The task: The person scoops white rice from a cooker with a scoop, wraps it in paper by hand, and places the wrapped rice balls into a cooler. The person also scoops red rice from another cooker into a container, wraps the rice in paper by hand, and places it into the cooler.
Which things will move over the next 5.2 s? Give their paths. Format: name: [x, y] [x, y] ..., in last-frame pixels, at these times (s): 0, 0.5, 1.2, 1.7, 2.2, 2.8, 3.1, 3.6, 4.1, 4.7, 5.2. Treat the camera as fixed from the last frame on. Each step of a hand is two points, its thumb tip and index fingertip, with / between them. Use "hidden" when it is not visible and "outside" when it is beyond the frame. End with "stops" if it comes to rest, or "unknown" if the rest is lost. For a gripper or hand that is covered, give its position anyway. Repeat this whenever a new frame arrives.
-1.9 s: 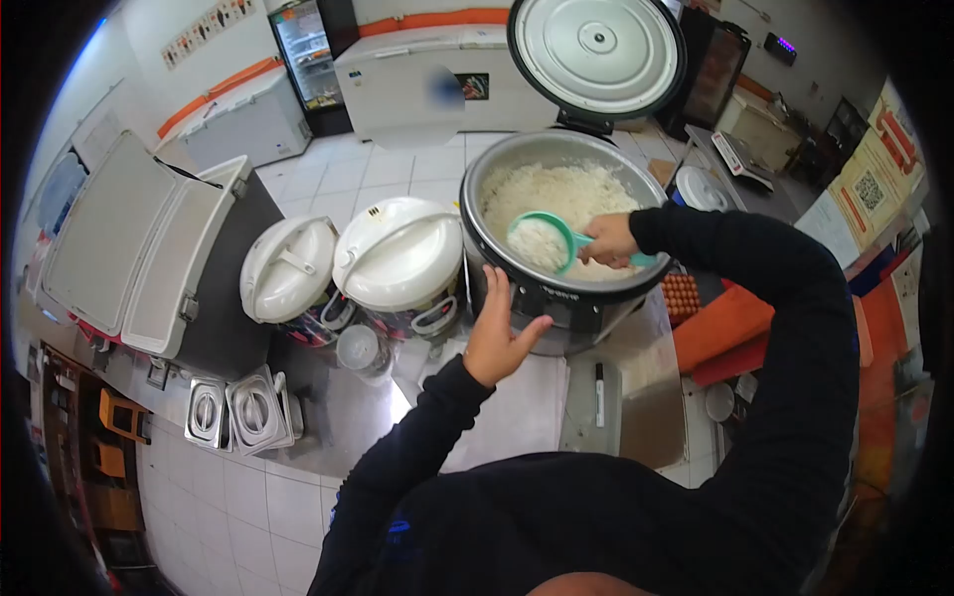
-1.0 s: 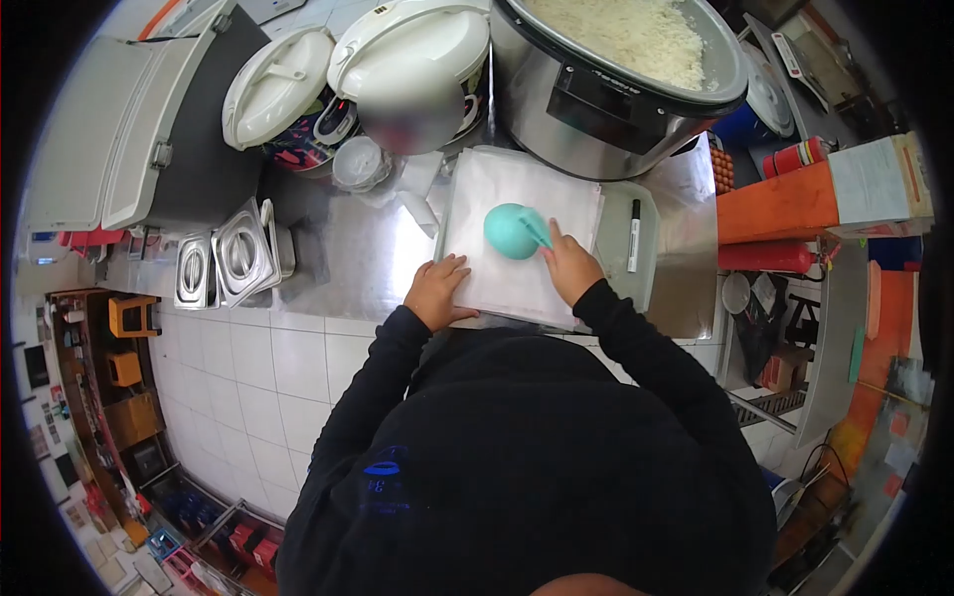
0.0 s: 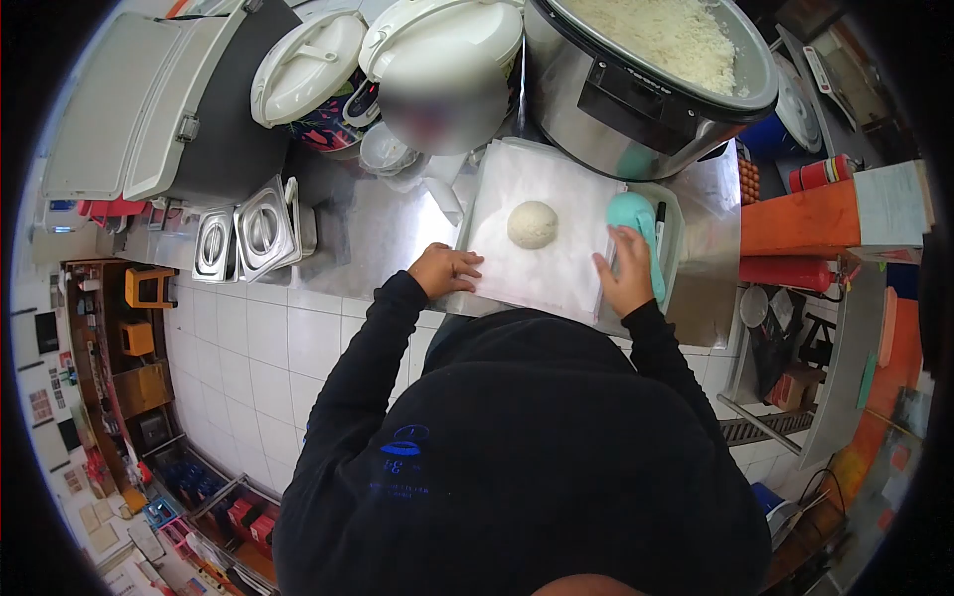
white rice ball: [532, 225] [532, 225] [532, 225] [532, 225] [532, 225] [528, 247] [531, 254] [531, 254] [528, 265] [523, 252] [525, 256]
white wrapping paper sheet: [537, 235] [537, 235] [538, 235] [539, 237] [536, 217] [534, 229] [532, 234] [538, 238] [528, 265] [523, 252] [525, 257]
left hand: [471, 289]/[476, 278] [466, 290]/[475, 276] [477, 258]/[480, 256] [479, 270]/[474, 264] [493, 221]/[491, 223] [498, 246]/[489, 236] [517, 216]/[520, 181] [506, 209]/[513, 194] [493, 288]/[495, 287] [499, 262]/[497, 258] [504, 266]/[504, 261]
right hand: [601, 258]/[614, 229] [567, 273]/[570, 252] [562, 289]/[564, 273] [564, 282]/[566, 278] [573, 225]/[575, 228] [561, 250]/[571, 240] [560, 225]/[565, 192] [558, 228]/[562, 208] [564, 275]/[561, 272] [552, 259]/[551, 240] [546, 257]/[553, 256]

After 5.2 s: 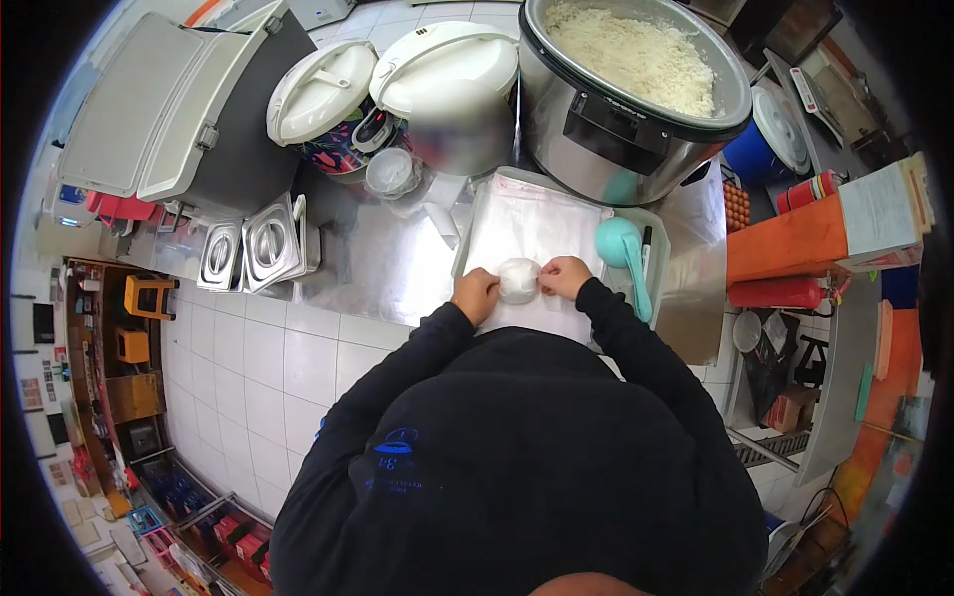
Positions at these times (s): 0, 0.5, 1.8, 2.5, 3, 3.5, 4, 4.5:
teal plastic rice scoop: [622, 249] [622, 249] [622, 249] [622, 249] [622, 249] [622, 249] [622, 249] [651, 222]
white rice ball: [517, 279] [523, 276] [162, 209] [224, 143] [243, 153] [193, 156] hidden hidden
white wrapping paper sheet: [517, 279] [523, 276] [163, 209] [224, 143] [243, 153] [193, 156] hidden hidden
left hand: [497, 286]/[497, 282] [505, 278]/[504, 261] [149, 181]/[113, 175] [151, 170]/[144, 150] [153, 172]/[152, 161] [151, 173]/[151, 163] [368, 251]/[364, 222] [526, 297]/[530, 254]
right hand: [537, 279]/[544, 278] [541, 276]/[545, 267] [148, 224]/[143, 198] [196, 157]/[228, 128] [221, 158]/[245, 142] [179, 144]/[184, 137] [629, 240]/[634, 222] [661, 254]/[675, 224]

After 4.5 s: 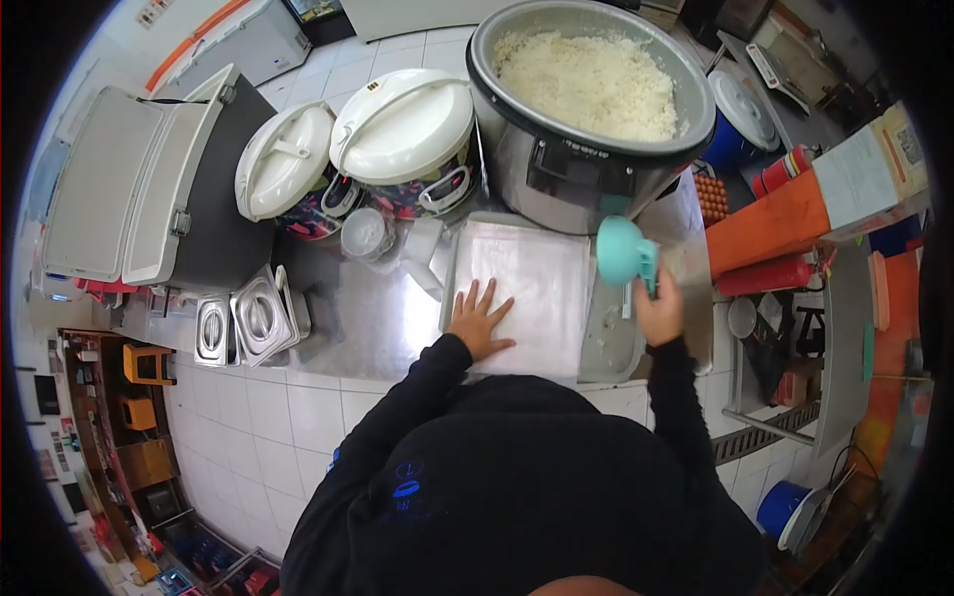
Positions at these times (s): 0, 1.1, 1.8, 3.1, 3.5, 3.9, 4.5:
teal plastic rice scoop: [626, 252] [534, 137] [539, 86] [616, 109] [620, 133] [524, 284] [511, 296]
white rice ball: hidden hidden [553, 92] [595, 96] [590, 124] [506, 292] hidden
left hand: [513, 342]/[511, 299] [575, 170]/[479, 100] [571, 175]/[478, 94] [573, 169]/[476, 102] [536, 248]/[489, 167] [478, 372]/[471, 334] [462, 368]/[466, 347]
right hand: [639, 284]/[650, 251] [562, 133]/[583, 134] [578, 82]/[574, 79] [645, 108]/[666, 119] [650, 141]/[664, 166] [547, 288]/[557, 300] [537, 307]/[538, 282]

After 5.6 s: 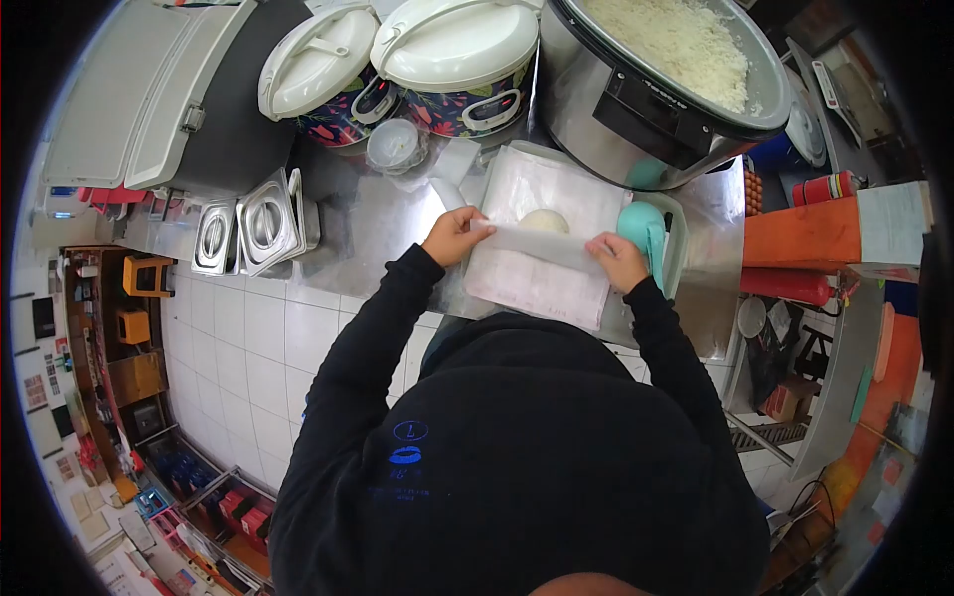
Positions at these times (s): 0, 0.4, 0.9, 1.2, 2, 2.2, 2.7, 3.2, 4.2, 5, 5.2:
white rice ball: [543, 225] [539, 242] hidden hidden [539, 264] [538, 266] [538, 257] [538, 264] [549, 253] [195, 279] [145, 230]
white wrapping paper sheet: [546, 234] [541, 233] [546, 243] [540, 253] [540, 265] [539, 266] [538, 258] [538, 264] [550, 254] [190, 279] [141, 231]
left hand: [491, 230]/[484, 230] [498, 221]/[488, 221] [537, 293]/[556, 272] [539, 297]/[556, 270] [502, 277]/[509, 272] [512, 285]/[517, 275] [508, 262]/[506, 245] [513, 264]/[511, 250] [530, 267]/[538, 260] [205, 254]/[131, 223] [162, 228]/[117, 207]
right hand: [588, 249]/[590, 250] [582, 235]/[589, 240] [568, 231]/[571, 193] [566, 252]/[568, 241] [576, 289]/[571, 281] [568, 292]/[564, 281] [563, 256]/[573, 232] [564, 265]/[573, 261] [545, 249]/[560, 234] [197, 320]/[187, 272] [140, 266]/[147, 225]

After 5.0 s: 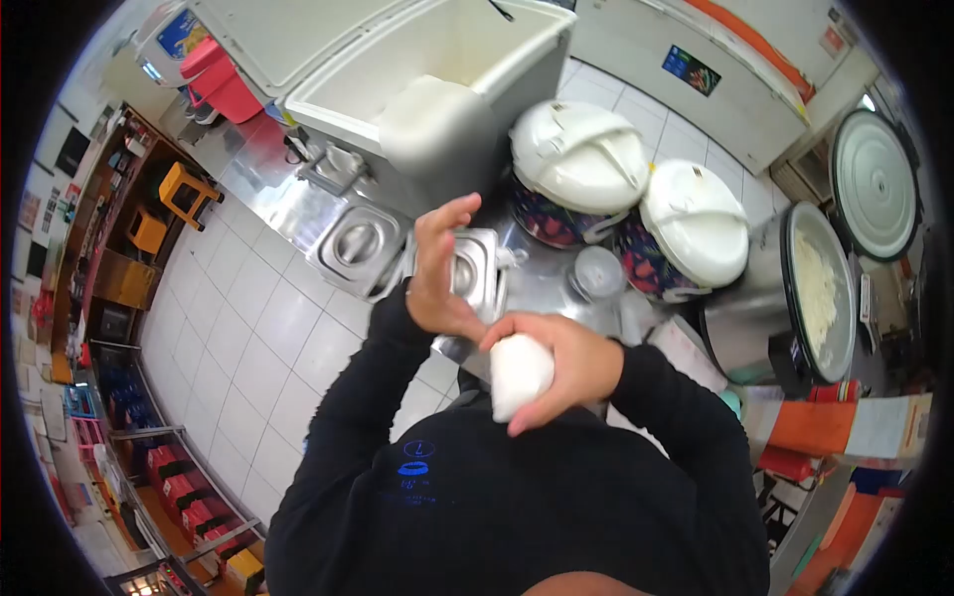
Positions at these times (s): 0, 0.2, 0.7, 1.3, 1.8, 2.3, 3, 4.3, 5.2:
teal plastic rice scoop: [730, 402] [730, 402] [730, 402] [730, 402] [730, 402] [730, 402] [760, 430] [782, 320] [765, 303]
white rice ball: [520, 375] [437, 247] [387, 67] [469, 123] [473, 129] hidden hidden hidden hidden
white wrapping paper sheet: [520, 375] [437, 247] [387, 67] [469, 123] [473, 129] hidden hidden hidden hidden
left hand: [512, 339]/[456, 234] [424, 245]/[403, 168] [341, 85]/[325, 47] [344, 92]/[341, 78] [344, 90]/[343, 84] [416, 172]/[394, 143] [664, 430]/[678, 390] [799, 364]/[778, 284] unknown
right hand: [517, 431]/[489, 352] [412, 296]/[420, 230] [356, 68]/[386, 79] [465, 118]/[474, 127] [479, 115]/[470, 109] [730, 312]/[728, 263] [754, 449]/[771, 432] [794, 337]/[799, 345] [780, 323]/[785, 325]

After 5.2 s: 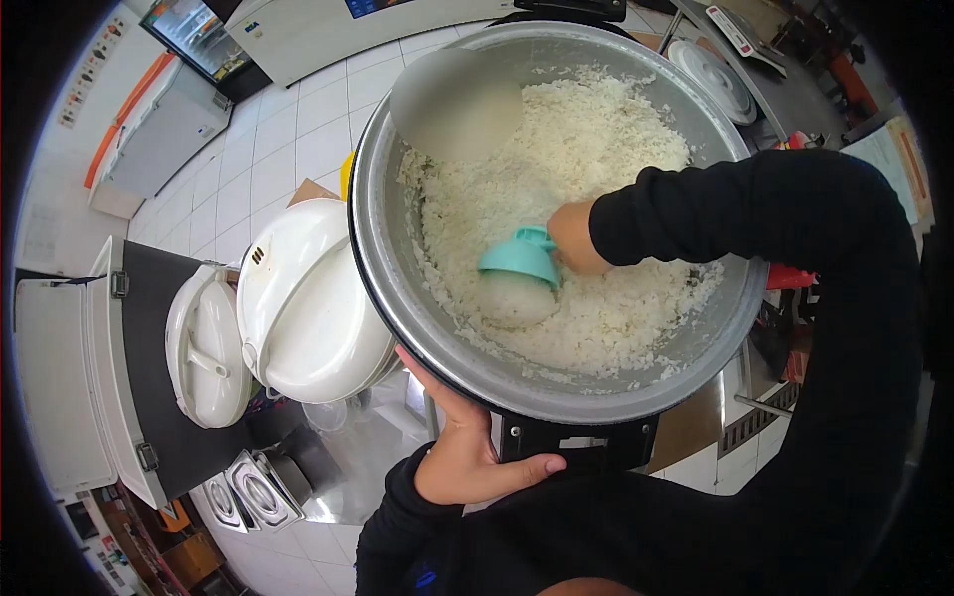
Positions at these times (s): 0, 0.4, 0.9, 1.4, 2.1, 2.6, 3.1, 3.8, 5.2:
teal plastic rice scoop: [520, 261] [524, 315] [626, 292] [477, 252] [619, 299] [564, 465] [509, 440] [606, 410] [613, 396]
white rice ball: [517, 298] [513, 352] [619, 449] [475, 279] [655, 525] [534, 551] [519, 559] [500, 569] [500, 569]
white wrapping paper sheet: [511, 434] [511, 434] [511, 434] [511, 434] [511, 434] [511, 434] [511, 434] [511, 434] [512, 453]
right hand: [576, 262]/[591, 251] [566, 319]/[604, 317] [680, 322]/[685, 330] [523, 274]/[548, 262] [681, 337]/[697, 342] [583, 470]/[593, 486] [538, 466]/[534, 440] [612, 448]/[628, 426] [529, 417]/[528, 392]

